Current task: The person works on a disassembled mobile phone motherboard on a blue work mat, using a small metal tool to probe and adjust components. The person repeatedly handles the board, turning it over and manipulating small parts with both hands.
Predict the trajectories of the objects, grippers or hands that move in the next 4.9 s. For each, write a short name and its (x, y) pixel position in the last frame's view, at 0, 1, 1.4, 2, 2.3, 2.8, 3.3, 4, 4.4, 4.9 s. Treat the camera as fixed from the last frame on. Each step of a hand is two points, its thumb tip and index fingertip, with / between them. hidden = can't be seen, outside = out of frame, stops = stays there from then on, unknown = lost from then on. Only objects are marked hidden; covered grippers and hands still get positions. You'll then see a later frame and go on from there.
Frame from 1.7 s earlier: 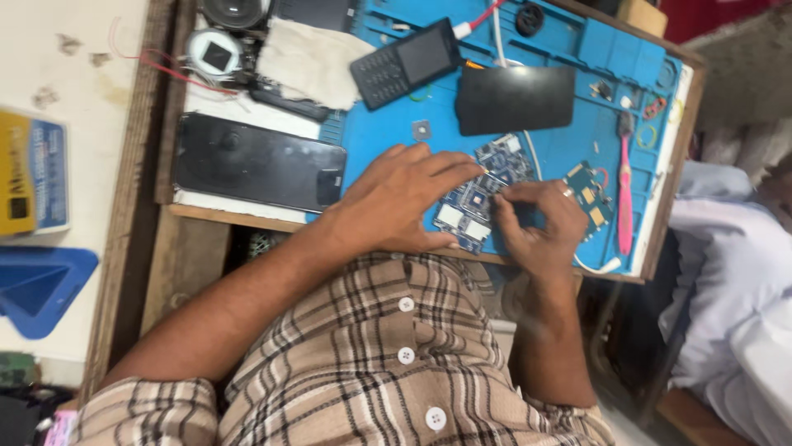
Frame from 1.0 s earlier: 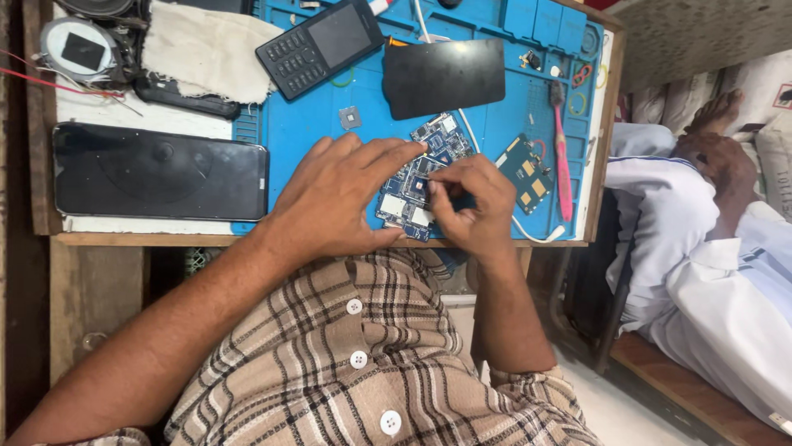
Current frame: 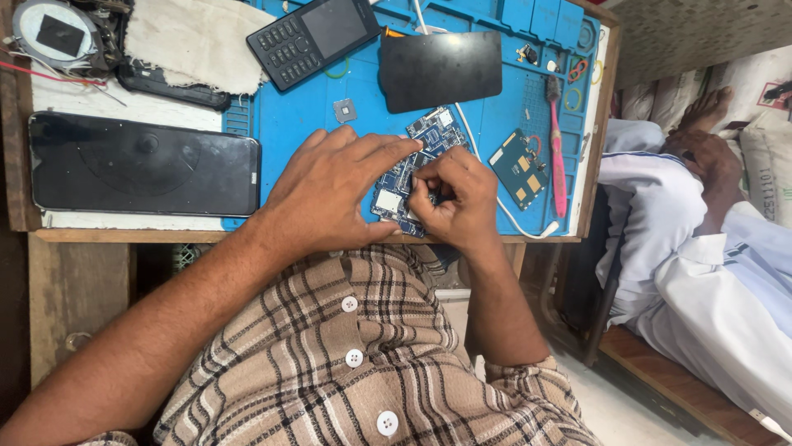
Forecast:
blue phone motherboard: (416, 171) (416, 171) (415, 172) (418, 172) (419, 170) (423, 160) (424, 163) (421, 165) (426, 160) (425, 154)
left hand: (393, 233)/(415, 144) (394, 234)/(413, 146) (392, 235)/(415, 144) (395, 237)/(412, 151) (393, 234)/(406, 156) (392, 221)/(406, 146) (392, 230)/(405, 148) (374, 215)/(408, 153) (413, 237)/(404, 134) (427, 223)/(408, 124)
right hand: (418, 184)/(422, 179) (419, 182)/(421, 175) (425, 180)/(419, 170) (435, 179)/(433, 164) (439, 182)/(436, 173) (441, 166)/(438, 153) (446, 171)/(443, 158) (450, 166)/(453, 153) (458, 159)/(461, 149) (451, 157)/(453, 146)

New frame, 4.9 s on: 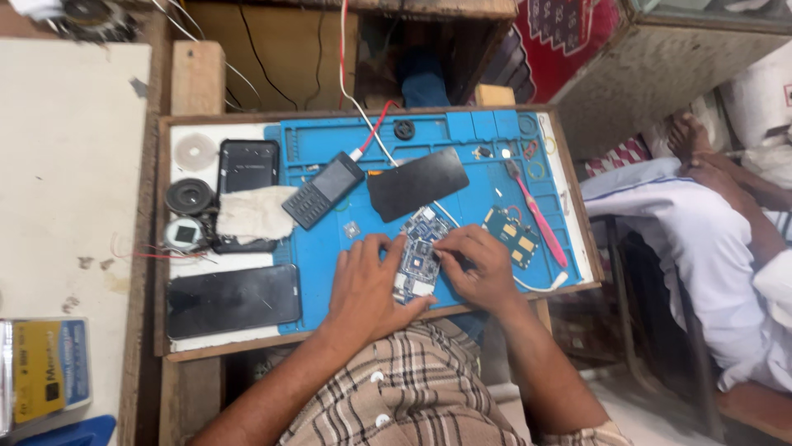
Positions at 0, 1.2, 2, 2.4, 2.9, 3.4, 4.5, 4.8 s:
left hand: (434, 307)/(402, 236) (408, 297)/(410, 244) (401, 297)/(410, 239) stops
right hand: (441, 252)/(439, 244) (438, 279)/(433, 270) (439, 289)/(423, 278) (434, 284)/(427, 281) (436, 286)/(425, 278) stops

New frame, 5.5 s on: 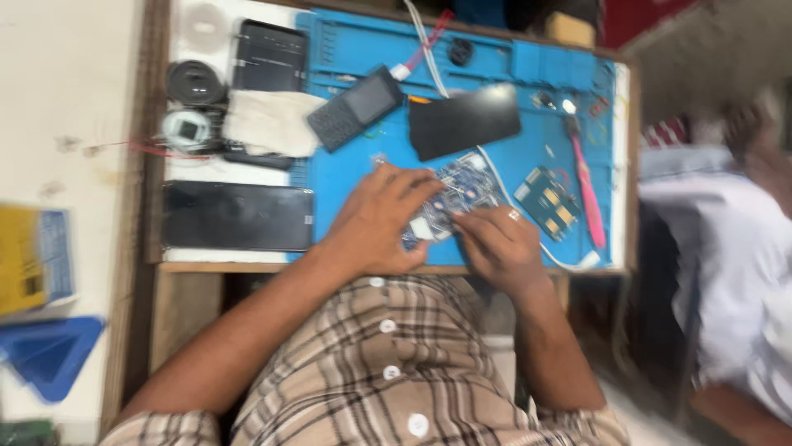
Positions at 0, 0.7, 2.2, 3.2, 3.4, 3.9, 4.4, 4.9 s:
blue phone motherboard: (453, 198) (433, 200) stops
left hand: (427, 249)/(442, 187) (413, 249)/(422, 187) (418, 252)/(429, 184) (418, 248)/(423, 187) (419, 248)/(424, 184) (420, 251)/(426, 185) (419, 249)/(426, 184) (419, 249)/(427, 174)
right hand: (463, 230)/(462, 220) (453, 208)/(458, 203) (453, 213)/(459, 209) (448, 214)/(454, 210) (447, 215)/(454, 210) (448, 214)/(455, 210) (449, 214)/(454, 210) (445, 219)/(450, 214)

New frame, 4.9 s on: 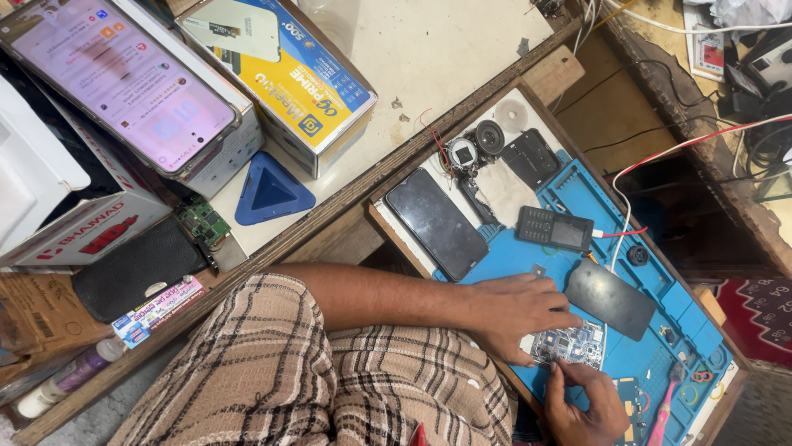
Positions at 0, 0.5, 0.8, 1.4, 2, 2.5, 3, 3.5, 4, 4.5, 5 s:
blue phone motherboard: (566, 346) (567, 347) (568, 347) (568, 347) (569, 347) (569, 348) (567, 346) (567, 346) (571, 353) (576, 361) (581, 365)
left hand: (527, 365)/(579, 323) (531, 364)/(581, 323) (533, 366)/(580, 323) (528, 365)/(578, 321) (529, 366)/(579, 322) (532, 369)/(578, 323) (529, 368)/(578, 322) (529, 368)/(576, 322) (533, 371)/(575, 325) (544, 376)/(592, 342) (544, 377)/(594, 344)
right hand: (556, 363)/(565, 363) (546, 363)/(556, 364) (544, 363)/(554, 362) (545, 366)/(555, 367) (544, 370)/(554, 368) (543, 368)/(552, 366) (543, 367)/(553, 367) (543, 368)/(552, 368) (535, 370)/(542, 368) (549, 386)/(559, 387) (553, 382)/(562, 384)

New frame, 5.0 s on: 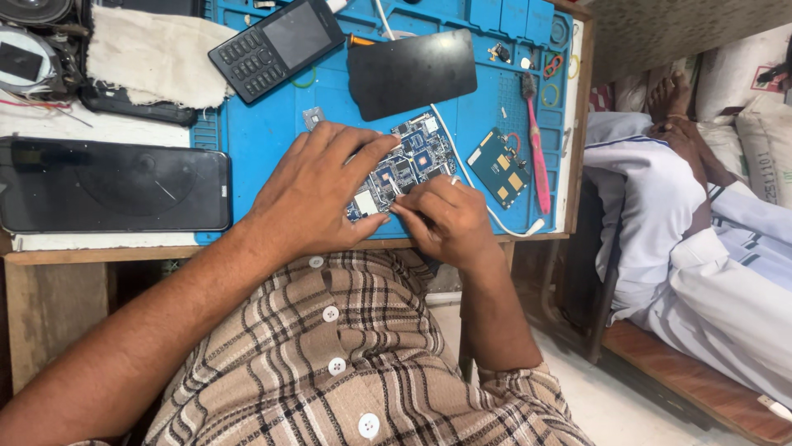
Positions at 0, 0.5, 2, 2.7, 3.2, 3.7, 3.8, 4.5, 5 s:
blue phone motherboard: (398, 168) (396, 169) (398, 169) (412, 160) (409, 154) (408, 150) (408, 151) (401, 160) (392, 160)
small thin metal tool: (396, 192) (391, 195) (395, 192) (480, 127) (487, 98) (487, 98) (487, 98) hidden hidden
pink toothbrush: (536, 142) (536, 142) (536, 142) (536, 142) (566, 131) (577, 121) (566, 114) (502, 98) (494, 90)
left hand: (378, 218)/(388, 139) (382, 216)/(388, 139) (380, 225)/(391, 138) (390, 209)/(399, 131) (384, 195)/(390, 123) (379, 196)/(380, 122) (379, 197)/(381, 122) (377, 203)/(381, 135) (373, 205)/(369, 133)
right hand: (393, 208)/(400, 203) (393, 210)/(400, 206) (394, 203)/(403, 195) (489, 128)/(500, 125) (519, 137)/(548, 120) (554, 140)/(567, 113) (540, 134)/(551, 105) (480, 110)/(488, 110) (475, 110)/(483, 101)

